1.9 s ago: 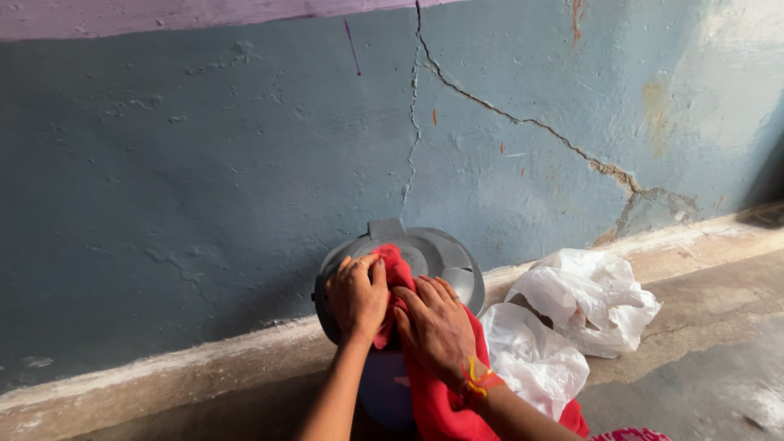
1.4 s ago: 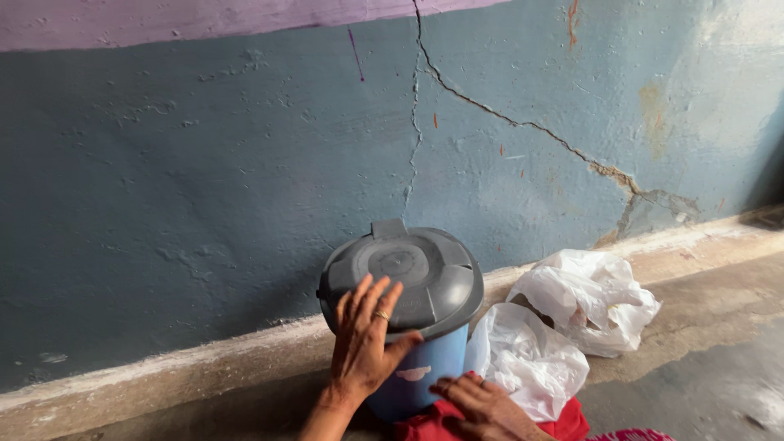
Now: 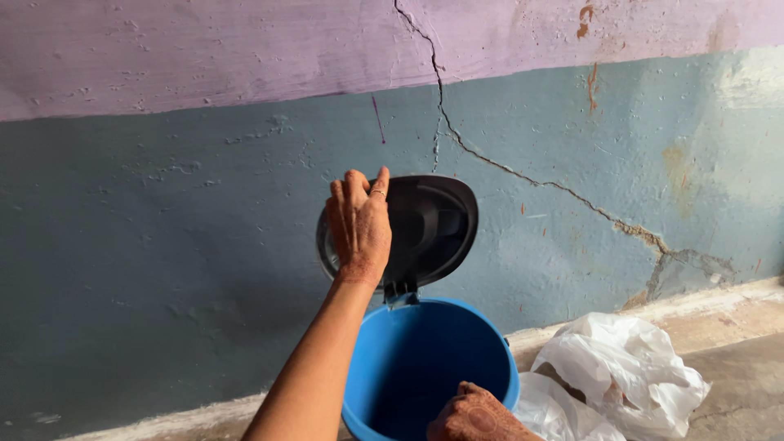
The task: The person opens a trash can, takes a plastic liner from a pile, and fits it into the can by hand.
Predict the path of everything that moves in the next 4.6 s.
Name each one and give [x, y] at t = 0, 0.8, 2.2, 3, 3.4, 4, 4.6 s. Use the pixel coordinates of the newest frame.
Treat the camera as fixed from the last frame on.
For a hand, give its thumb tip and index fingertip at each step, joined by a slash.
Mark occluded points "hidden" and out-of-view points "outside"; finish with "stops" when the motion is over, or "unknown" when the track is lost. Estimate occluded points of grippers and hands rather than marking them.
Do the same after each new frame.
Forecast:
black trash can lid: [399, 233] [379, 220] stops
white plastic liner bag: [557, 414] hidden [547, 432] [588, 399] [646, 437] outside outside
left hand: [382, 188]/[372, 197] [366, 287]/[397, 254] outside [577, 414]/[598, 390] [580, 411]/[582, 379] [562, 419]/[549, 386] outside
right hand: [438, 434]/[447, 434] [414, 330]/[413, 288] outside outside/[662, 418] outside/[733, 427] outside outside

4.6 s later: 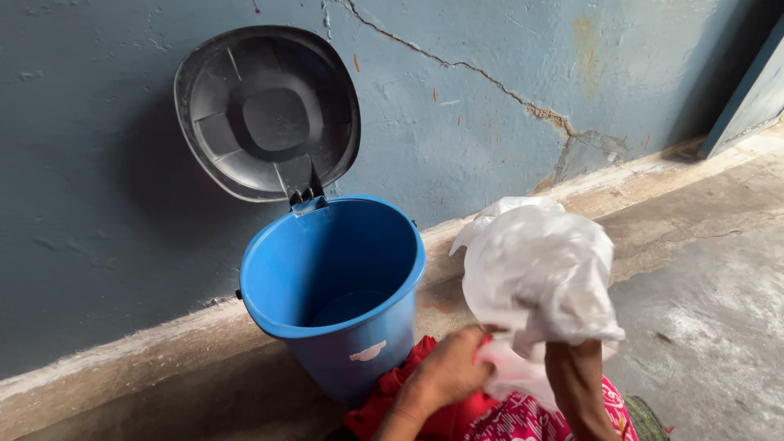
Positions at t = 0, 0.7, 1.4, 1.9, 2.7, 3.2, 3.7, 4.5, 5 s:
white plastic liner bag: [539, 288] [495, 287] [516, 265] [502, 280] [537, 304] [524, 305] [523, 297] [575, 279] [584, 288]
left hand: [487, 368]/[504, 327] [486, 307]/[476, 278] [477, 283]/[456, 266] [509, 303]/[515, 286] [492, 287]/[467, 274] [465, 267]/[458, 272] [480, 269]/[469, 278] [480, 275]/[475, 274] [517, 284]/[516, 275]
right hand: [497, 334]/[506, 296] [580, 320]/[518, 312] [601, 298]/[645, 294] [549, 310]/[557, 286] [610, 295]/[614, 276] [621, 295]/[619, 285] [590, 303]/[598, 297] [672, 292]/[670, 291] [728, 284]/[736, 269]

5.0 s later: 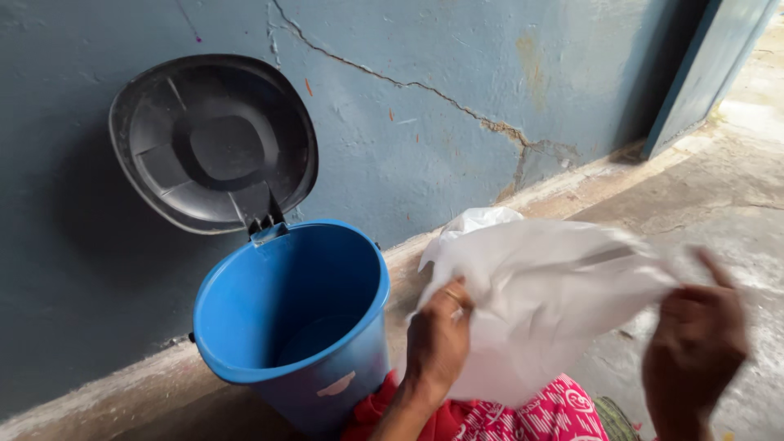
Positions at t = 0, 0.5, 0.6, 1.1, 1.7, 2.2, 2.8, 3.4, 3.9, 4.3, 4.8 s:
white plastic liner bag: [533, 300] [508, 325] [505, 316] [491, 317] [458, 291] [474, 330] [500, 300] [478, 271] [484, 304] [485, 303] [546, 273]
left hand: [470, 301]/[470, 291] [456, 300]/[455, 292] [452, 298]/[452, 297] [472, 340]/[431, 279] [401, 311]/[400, 286] [411, 311]/[405, 282] [403, 312]/[406, 302] [483, 323]/[453, 289] [426, 335]/[422, 317] [417, 349]/[416, 343] [481, 329]/[416, 314]
right hand: [660, 287]/[666, 272] [583, 333]/[585, 311] [568, 324]/[585, 281] [486, 330]/[489, 314] [548, 313]/[555, 261] [554, 323]/[552, 281] [518, 318]/[531, 271] [511, 303]/[504, 295] [556, 304]/[542, 304] [570, 299]/[552, 301] [547, 318]/[528, 311]

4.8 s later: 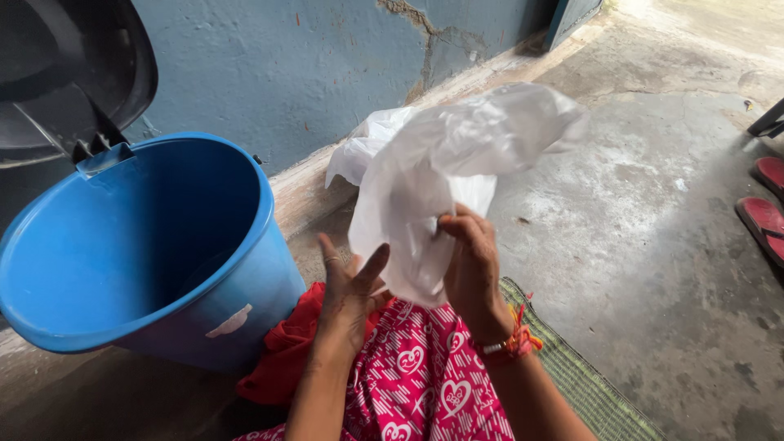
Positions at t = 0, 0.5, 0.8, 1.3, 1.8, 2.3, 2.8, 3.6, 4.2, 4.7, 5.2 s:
white plastic liner bag: [447, 178] [428, 195] [413, 206] [379, 226] [408, 177] [413, 253] [359, 224] [396, 248] [389, 230] [402, 250] [375, 237]
left hand: [383, 250]/[318, 245] [350, 260]/[349, 258] [331, 253]/[329, 256] [324, 238]/[321, 234] [334, 262]/[313, 239] [312, 269]/[337, 264] [378, 287]/[379, 285] [348, 272]/[303, 265] [320, 235]/[322, 214] [330, 266]/[319, 230] [325, 255]/[332, 234]
right hand: [450, 227]/[431, 223] [444, 217]/[430, 212] [477, 193]/[449, 190] [417, 237]/[407, 240] [462, 190]/[448, 210] [448, 250]/[439, 257] [455, 243]/[462, 205] [439, 249]/[426, 244] [439, 252]/[444, 213] [477, 235]/[467, 214] [373, 300]/[383, 226]

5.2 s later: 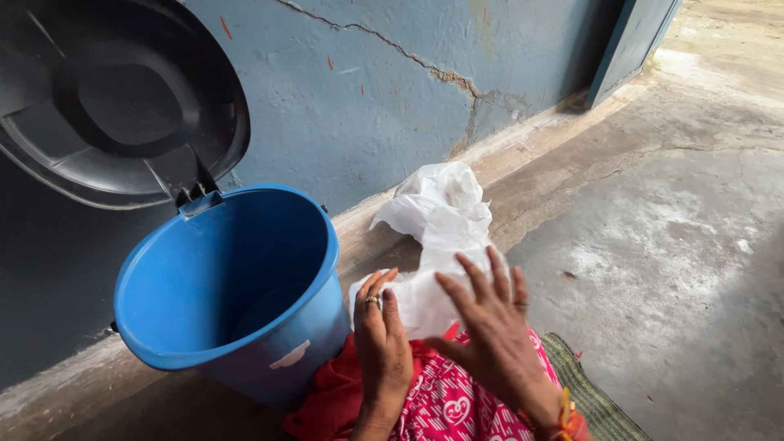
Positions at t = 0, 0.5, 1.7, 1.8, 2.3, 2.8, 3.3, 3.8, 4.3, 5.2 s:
white plastic liner bag: [431, 282] [448, 285] [456, 278] [453, 269] [443, 284] [470, 304] [463, 269] [454, 288] [438, 279] [443, 276]
left hand: [386, 296]/[392, 276] [370, 293]/[372, 305] [428, 296]/[385, 278] [411, 288]/[402, 263] [374, 264]/[378, 248] [404, 280]/[358, 242] [396, 233]/[408, 190] [379, 254]/[369, 205] [374, 250]/[352, 213] [374, 216]/[371, 236]
right hand: [428, 341]/[441, 273] [466, 322]/[457, 281] [452, 349]/[443, 320] [438, 373]/[429, 348] [475, 277]/[483, 276] [515, 268]/[488, 269] [506, 266]/[501, 282] [461, 380]/[447, 319] [495, 329]/[479, 319] [546, 279]/[515, 256]

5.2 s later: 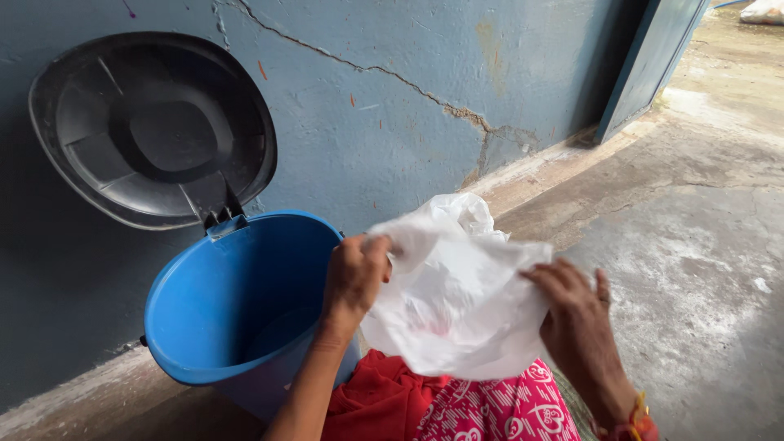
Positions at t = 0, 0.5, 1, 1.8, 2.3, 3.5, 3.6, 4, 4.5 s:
white plastic liner bag: [456, 300] [462, 302] [456, 285] [473, 280] [446, 316] [440, 308] [440, 310] [452, 330] [465, 337]
left hand: [391, 240]/[387, 259] [352, 260]/[374, 251] [350, 281]/[357, 253] [386, 309]/[371, 264] [383, 330]/[379, 276] [401, 340]/[394, 260] [392, 351]/[386, 267] [381, 347]/[371, 317] [395, 314]/[400, 304]
right hand: [557, 306]/[526, 283] [502, 332]/[516, 286] [489, 340]/[513, 257] [574, 252]/[575, 229] [526, 322]/[539, 303] [485, 334]/[494, 266] [503, 316]/[504, 306] [551, 287]/[547, 273] [563, 283]/[557, 263]

